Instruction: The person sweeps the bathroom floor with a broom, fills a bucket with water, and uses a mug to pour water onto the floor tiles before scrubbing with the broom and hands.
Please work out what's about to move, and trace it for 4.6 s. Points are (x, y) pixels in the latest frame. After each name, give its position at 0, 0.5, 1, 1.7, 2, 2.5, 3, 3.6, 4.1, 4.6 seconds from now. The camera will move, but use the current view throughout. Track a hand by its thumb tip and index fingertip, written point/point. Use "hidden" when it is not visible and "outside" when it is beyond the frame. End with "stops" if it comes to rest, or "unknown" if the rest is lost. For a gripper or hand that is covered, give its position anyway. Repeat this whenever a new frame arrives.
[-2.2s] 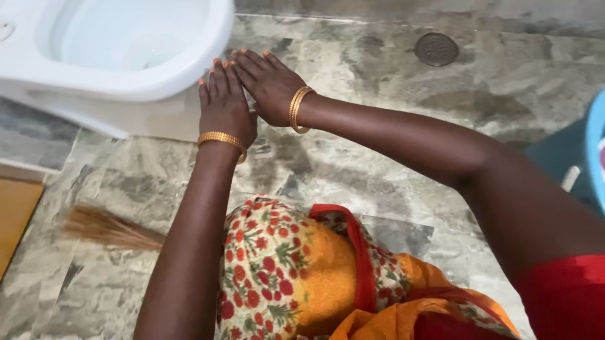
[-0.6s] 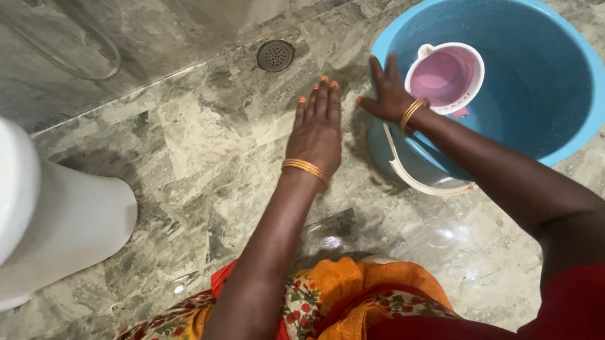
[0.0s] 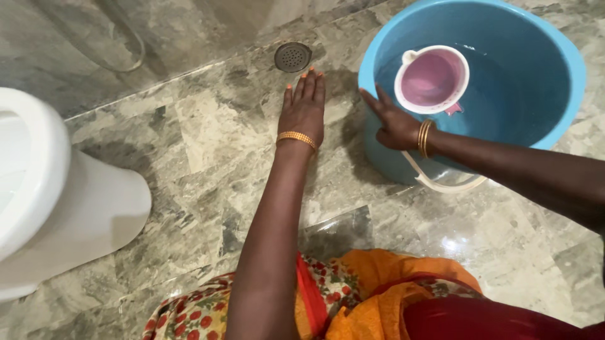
blue plastic bucket: (470, 93) (360, 110) (284, 132) (241, 146) (248, 144) (243, 139) (239, 135) (209, 126) (208, 121) (208, 121)
pink mug with white rim: (432, 80) (432, 80) (432, 80) (432, 80) (432, 80) (432, 80) (432, 80) (432, 80) (432, 80) (199, 105)
left hand: (308, 110)/(319, 71) (273, 147)/(276, 135) (194, 167)/(197, 154) (148, 160)/(148, 155) (154, 177)/(153, 156) (189, 189)/(143, 162) (157, 181)/(142, 167) (155, 178)/(135, 159) (152, 174)/(130, 158) (151, 189)/(131, 163)
right hand: (384, 131)/(362, 87) (317, 195)/(281, 195) (223, 213)/(199, 215) (143, 208)/(148, 157) (176, 207)/(158, 168) (194, 140)/(163, 105) (195, 121)/(160, 92) unknown

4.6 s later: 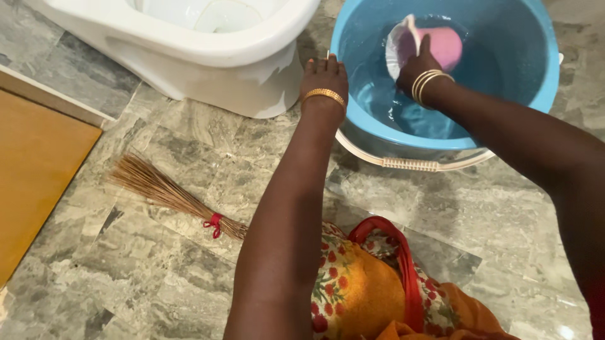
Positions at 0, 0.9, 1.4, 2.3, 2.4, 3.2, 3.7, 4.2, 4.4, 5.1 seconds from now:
pink mug with white rim: (425, 49) (406, 65) (387, 38) (138, 215) (132, 216) (118, 233) (137, 232) (119, 215) (114, 218) (125, 226)
straw broom with red tie: (182, 201) (182, 201) (182, 201) (182, 201) (182, 201) (172, 188) (210, 177) (218, 188) (208, 172) (226, 178)
left hand: (337, 93)/(339, 60) (338, 74)/(345, 43) (318, 21)/outside (222, 190)/(215, 184) (216, 193)/(212, 191) (173, 225)/(173, 229) (183, 222)/(181, 222) (163, 189)/(162, 195) (160, 197)/(159, 203) (169, 214)/(165, 214)
right hand: (414, 92)/(415, 85) (405, 75)/(416, 74) (395, 53)/(410, 51) (223, 186)/(217, 181) (215, 192)/(207, 187) (209, 222)/(202, 209) (231, 188)/(232, 168) (237, 192)/(232, 173) (230, 186)/(232, 167) (252, 191)/(247, 172)

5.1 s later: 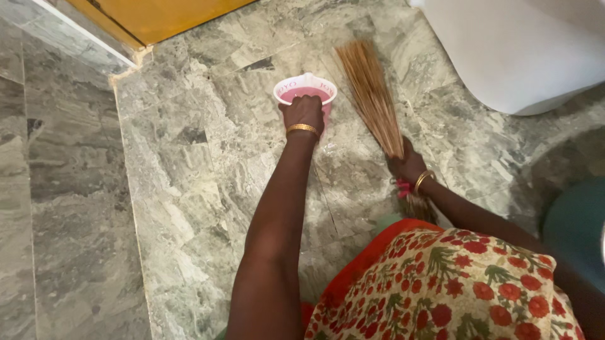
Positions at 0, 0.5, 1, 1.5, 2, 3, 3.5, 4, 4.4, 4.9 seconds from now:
pink mug with white rim: (305, 97) (315, 95) (319, 87) (307, 64) (262, 92) (220, 133) (205, 151) (198, 150) (188, 147) (150, 158)
straw broom with red tie: (383, 123) (388, 76) (385, 64) (369, 92) (385, 72) (301, 77) (307, 81) (265, 92) (249, 116) (250, 110)
left hand: (321, 112)/(317, 108) (328, 112)/(326, 111) (340, 94)/(336, 92) (338, 53)/(333, 50) (282, 99)/(279, 98) (236, 143)/(236, 139) (224, 152)/(219, 148) (219, 155)/(215, 156) (224, 127)/(207, 121) (174, 153)/(173, 157)
right hand: (389, 155)/(401, 133) (399, 108)/(407, 86) (392, 93)/(397, 75) (382, 124)/(390, 102) (391, 99)/(395, 82) (305, 97)/(301, 89) (306, 97)/(310, 87) (271, 104)/(271, 91) (276, 143)/(273, 128) (268, 129)/(265, 114)

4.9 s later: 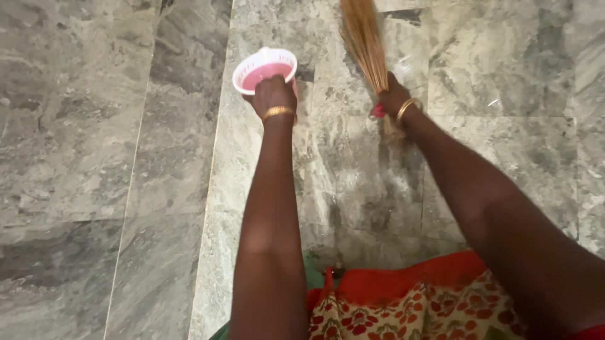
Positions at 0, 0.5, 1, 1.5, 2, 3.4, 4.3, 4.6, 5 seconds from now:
pink mug with white rim: (266, 76) (268, 114) (261, 104) (260, 92) (239, 94) (251, 104) (265, 112) (269, 103) (275, 100)
straw broom with red tie: (373, 61) (338, 63) (358, 55) (323, 73) (324, 79) (336, 78) (389, 68) (378, 65) (381, 63)
left hand: (290, 80)/(286, 84) (284, 118)/(284, 115) (280, 110)/(275, 110) (290, 83)/(287, 75) (283, 87)/(274, 74) (268, 120)/(271, 112) (281, 123)/(283, 119) (285, 119)/(289, 114) (291, 116)/(295, 110)
right hand: (381, 89)/(384, 72) (361, 88)/(360, 69) (353, 80)/(355, 66) (343, 100)/(340, 82) (351, 105)/(345, 82) (350, 103)/(350, 87) (389, 98)/(402, 71) (379, 93)/(395, 63) (378, 84)/(385, 80)

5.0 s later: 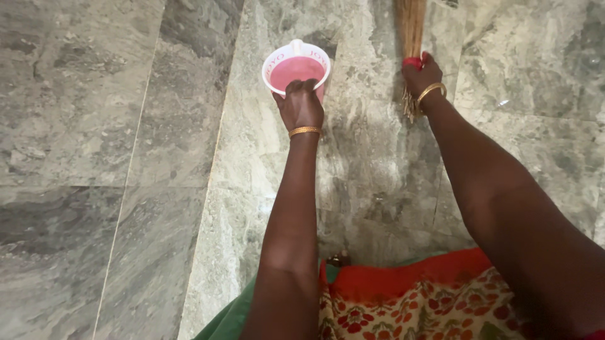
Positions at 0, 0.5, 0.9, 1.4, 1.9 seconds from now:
pink mug with white rim: (296, 70) (286, 71) (285, 71) (282, 78) (269, 81)
straw broom with red tie: (411, 40) (370, 35) (358, 31) (348, 25) (346, 41)
left hand: (312, 89)/(317, 83) (303, 88)/(306, 81) (303, 90)/(305, 82) (298, 96)/(300, 87) (287, 98)/(288, 87)
right hand: (406, 63)/(413, 60) (365, 30)/(369, 33) (359, 41)/(363, 33) (346, 23)/(352, 27) (401, 53)/(391, 35)

